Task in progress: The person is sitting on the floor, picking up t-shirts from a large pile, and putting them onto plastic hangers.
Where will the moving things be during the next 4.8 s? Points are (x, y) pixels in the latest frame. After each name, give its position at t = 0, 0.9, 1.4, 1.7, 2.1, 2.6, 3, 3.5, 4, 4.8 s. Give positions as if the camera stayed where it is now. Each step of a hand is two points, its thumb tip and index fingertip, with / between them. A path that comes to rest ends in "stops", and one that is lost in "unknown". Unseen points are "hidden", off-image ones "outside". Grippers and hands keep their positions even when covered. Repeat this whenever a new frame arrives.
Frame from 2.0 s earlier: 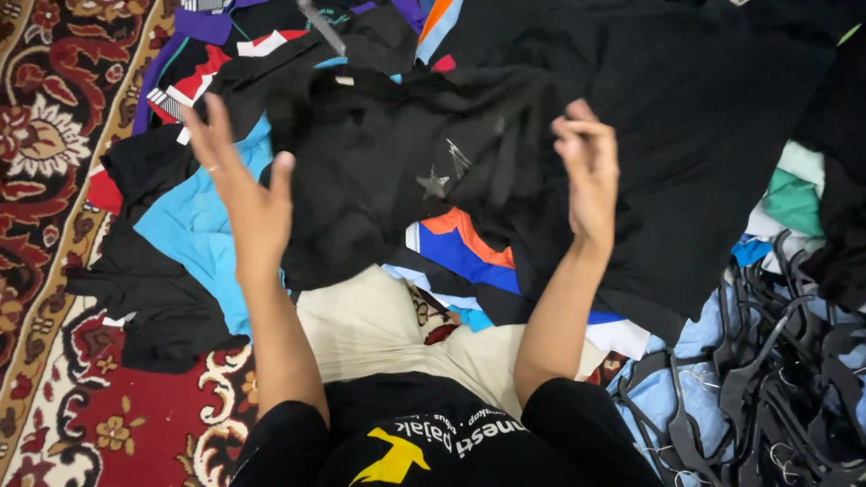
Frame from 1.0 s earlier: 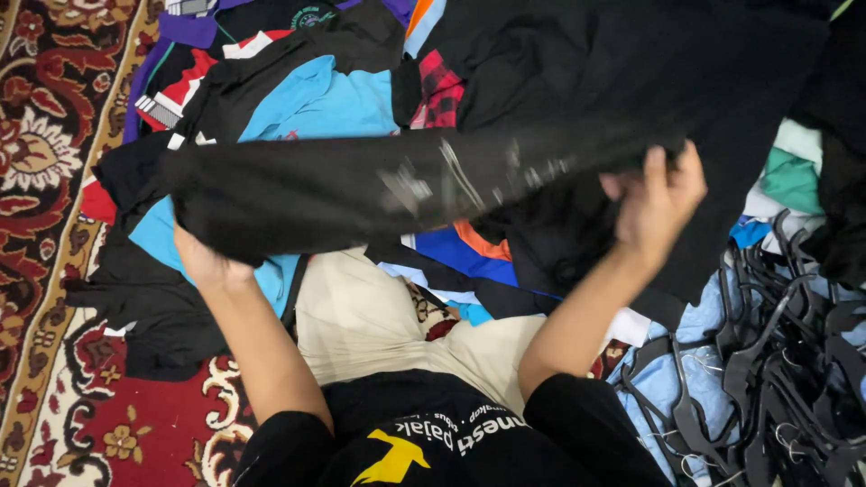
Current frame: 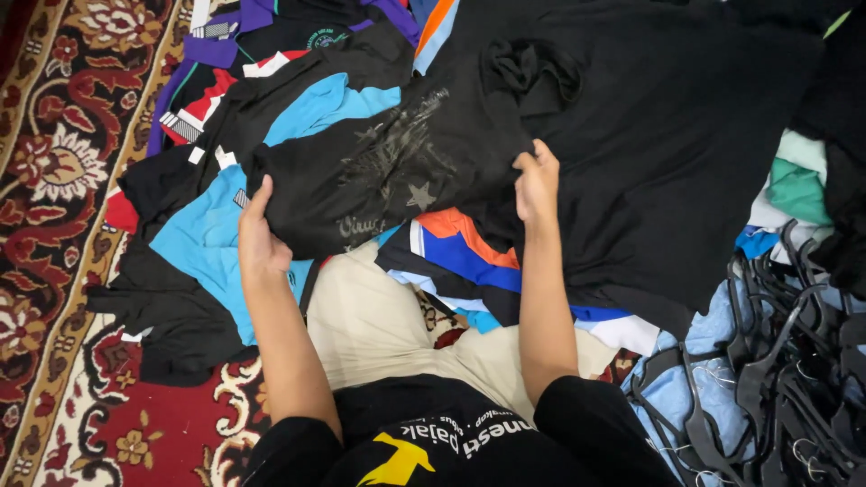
black t-shirt with silver star print: (395, 165) (501, 236) (471, 212) (457, 228) (456, 227) (431, 234) (445, 165) (435, 164) (437, 232) (453, 257)
left hand: (266, 179)/(275, 181) (253, 188)/(283, 192) (246, 192)/(278, 178) (310, 233)/(276, 214) (332, 211)/(315, 215) (126, 219)/(151, 214) (195, 80)/(208, 80) (219, 156)/(203, 153) (237, 250)/(234, 226) (371, 129)/(371, 127)
right hand: (515, 164)/(519, 145) (787, 231)/(765, 215) (665, 191)/(664, 197) (634, 217)/(639, 218) (617, 188)/(612, 183) (733, 189)/(727, 210) (687, 112)/(679, 133) (650, 185)/(661, 148) (639, 276)/(613, 249) (528, 143)/(521, 121)

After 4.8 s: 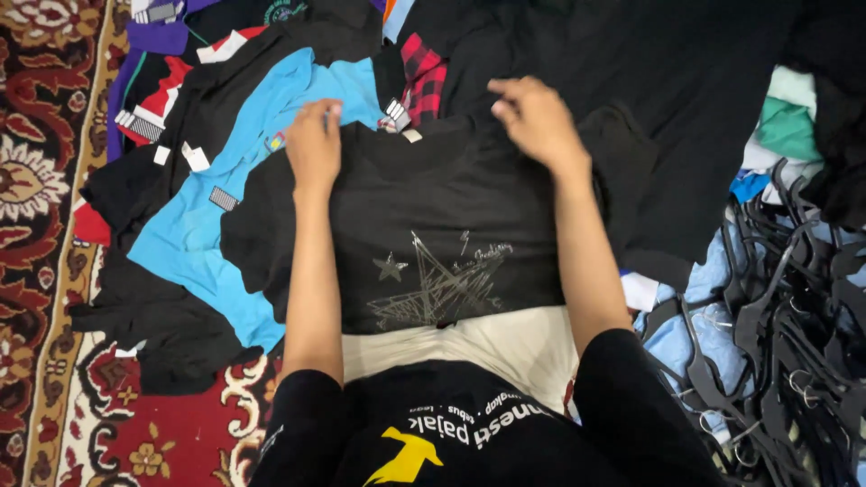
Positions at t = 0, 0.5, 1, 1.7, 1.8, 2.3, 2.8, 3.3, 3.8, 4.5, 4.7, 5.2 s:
black t-shirt with silver star print: (436, 237) (429, 234) (418, 238) (421, 239) (422, 237) (424, 236) (427, 237) (429, 234) (430, 225) (439, 225) (442, 219) (447, 218)
left hand: (337, 110)/(337, 107) (343, 126)/(340, 130) (352, 130)/(347, 134) (395, 123)/(393, 123) (390, 110)/(392, 110) (379, 151)/(375, 133) (397, 153)/(401, 153) (345, 123)/(345, 131) (334, 108)/(332, 109) (357, 113)/(350, 116) (358, 111)/(351, 113) (359, 105)/(353, 107)
right hand: (502, 111)/(493, 88) (486, 135)/(498, 130) (416, 149)/(411, 148) (430, 157)/(420, 160) (430, 157)/(420, 160) (429, 142)/(431, 140) (440, 143)/(436, 135) (505, 132)/(499, 116) (505, 106)/(516, 100) (488, 112)/(488, 108) (492, 112)/(494, 107) (497, 122)/(497, 99)

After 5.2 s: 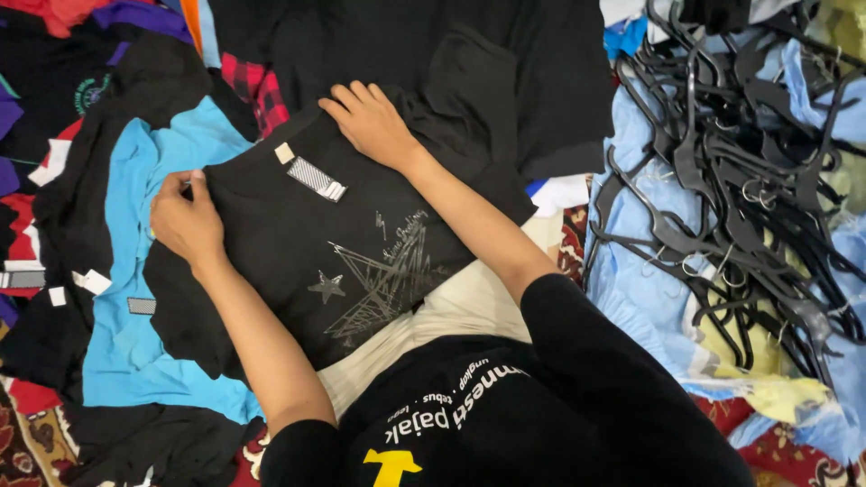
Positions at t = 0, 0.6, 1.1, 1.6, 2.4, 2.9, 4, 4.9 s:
black t-shirt with silver star print: (345, 237) (342, 241) (332, 240) (342, 226) (331, 221) (331, 230) (317, 272) (310, 274)
black plastic hanger with metal hook: (668, 230) (668, 230) (668, 230) (668, 230) (656, 221) (664, 171) (200, 82) (260, 90)
left hand: (197, 175)/(193, 179) (197, 177)/(194, 181) (194, 192)/(187, 196) (197, 181)/(193, 183) (190, 175)/(186, 182) (187, 193)/(183, 193) (166, 218)/(166, 220) (136, 222)/(145, 228)
right hand: (339, 116)/(322, 96) (346, 122)/(326, 101) (429, 169)/(418, 152) (622, 158)/(631, 143) (629, 188)/(632, 186) (617, 162)/(623, 135) (282, 77)/(283, 54) (324, 71)/(319, 53)

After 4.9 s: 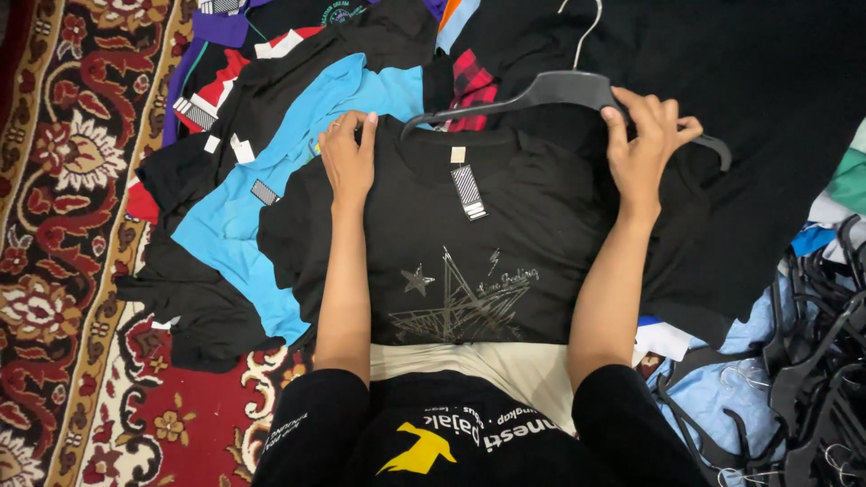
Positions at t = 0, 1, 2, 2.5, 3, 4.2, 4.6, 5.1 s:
black plastic hanger with metal hook: (568, 89) (388, 135) (371, 126) (380, 136) (438, 127) (434, 102) (438, 106) (442, 106)
left hand: (374, 117)/(370, 125) (372, 115)/(371, 126) (385, 126)/(364, 132) (407, 135)/(380, 135) (401, 141)/(380, 123) (386, 125)/(366, 127) stops
right hand: (604, 104)/(612, 90) (434, 163)/(421, 140) (538, 165)/(536, 147) (504, 162)/(502, 144) (504, 151)/(507, 141) (636, 179)/(651, 173) (612, 138)/(618, 130) (526, 142)/(530, 122)

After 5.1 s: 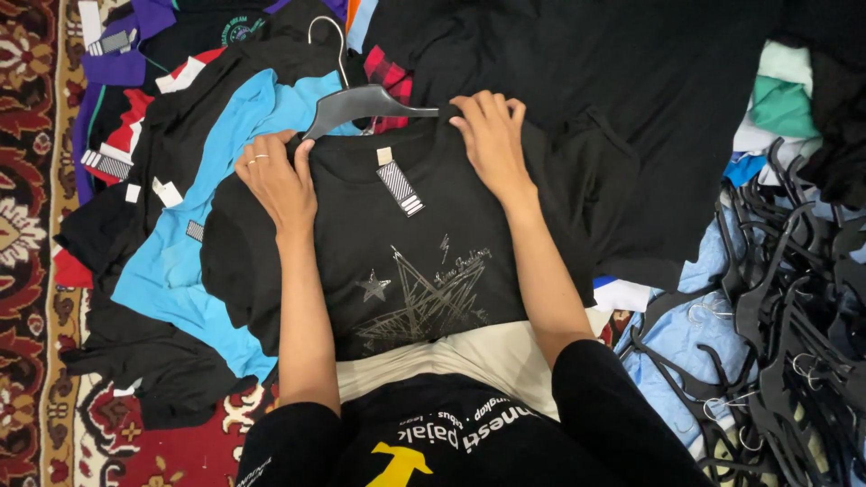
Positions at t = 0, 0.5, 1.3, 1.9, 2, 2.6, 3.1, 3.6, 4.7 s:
black t-shirt with silver star print: (403, 243) (416, 247) (549, 157) (587, 118) (597, 94) (593, 76) (579, 78) stops
black plastic hanger with metal hook: (355, 103) (379, 117) (797, 37) outside outside (772, 111) hidden hidden hidden
left hand: (313, 136)/(293, 136) (333, 161)/(309, 145) (407, 149)/(361, 112) (332, 70)/(342, 38) outside (489, 112)/(481, 65) (465, 113)/(464, 75) (331, 63)/(338, 52) (281, 64)/(288, 55)
right hand: (453, 121)/(452, 100) (452, 143)/(447, 120) (737, 142)/(755, 130) (800, 178)/(813, 172) (797, 180)/(809, 173) (737, 181)/(738, 174) (617, 156)/(617, 142) (387, 269)/(381, 251) (357, 355)/(341, 325)

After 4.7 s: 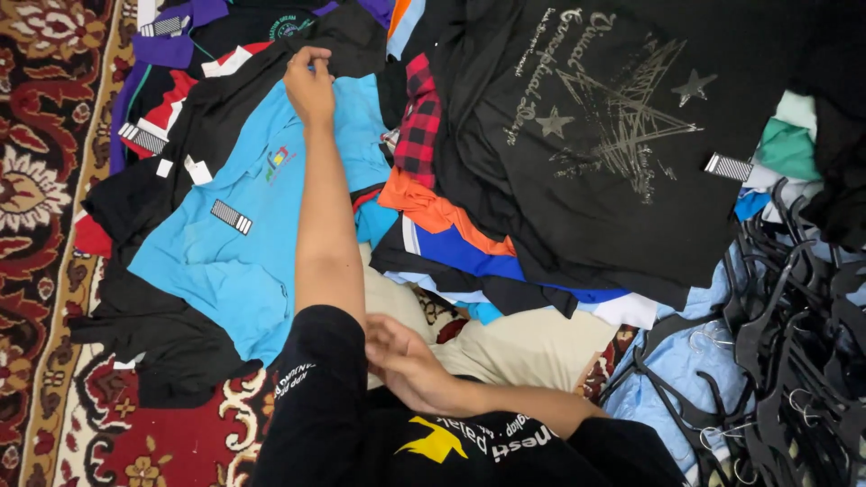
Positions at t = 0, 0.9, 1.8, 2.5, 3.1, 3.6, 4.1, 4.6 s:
light blue t-shirt with small logo: (250, 216) (250, 216) (250, 216) (287, 192) (294, 192) (282, 197) (305, 180) (479, 179)
left hand: (321, 63)/(330, 55) (318, 64)/(326, 57) (315, 59)/(322, 46) (366, 177)/(365, 162) (282, 289)/(245, 291) (111, 342)/(155, 307) (212, 263)/(222, 285) (294, 241)/(303, 220)
right hand: (367, 351)/(352, 321) (368, 371)/(348, 364) (384, 317)/(367, 328) (394, 143)/(401, 146) (378, 123)/(391, 131) (376, 107)/(375, 106) (434, 89)/(428, 91) (680, 91)/(671, 104)

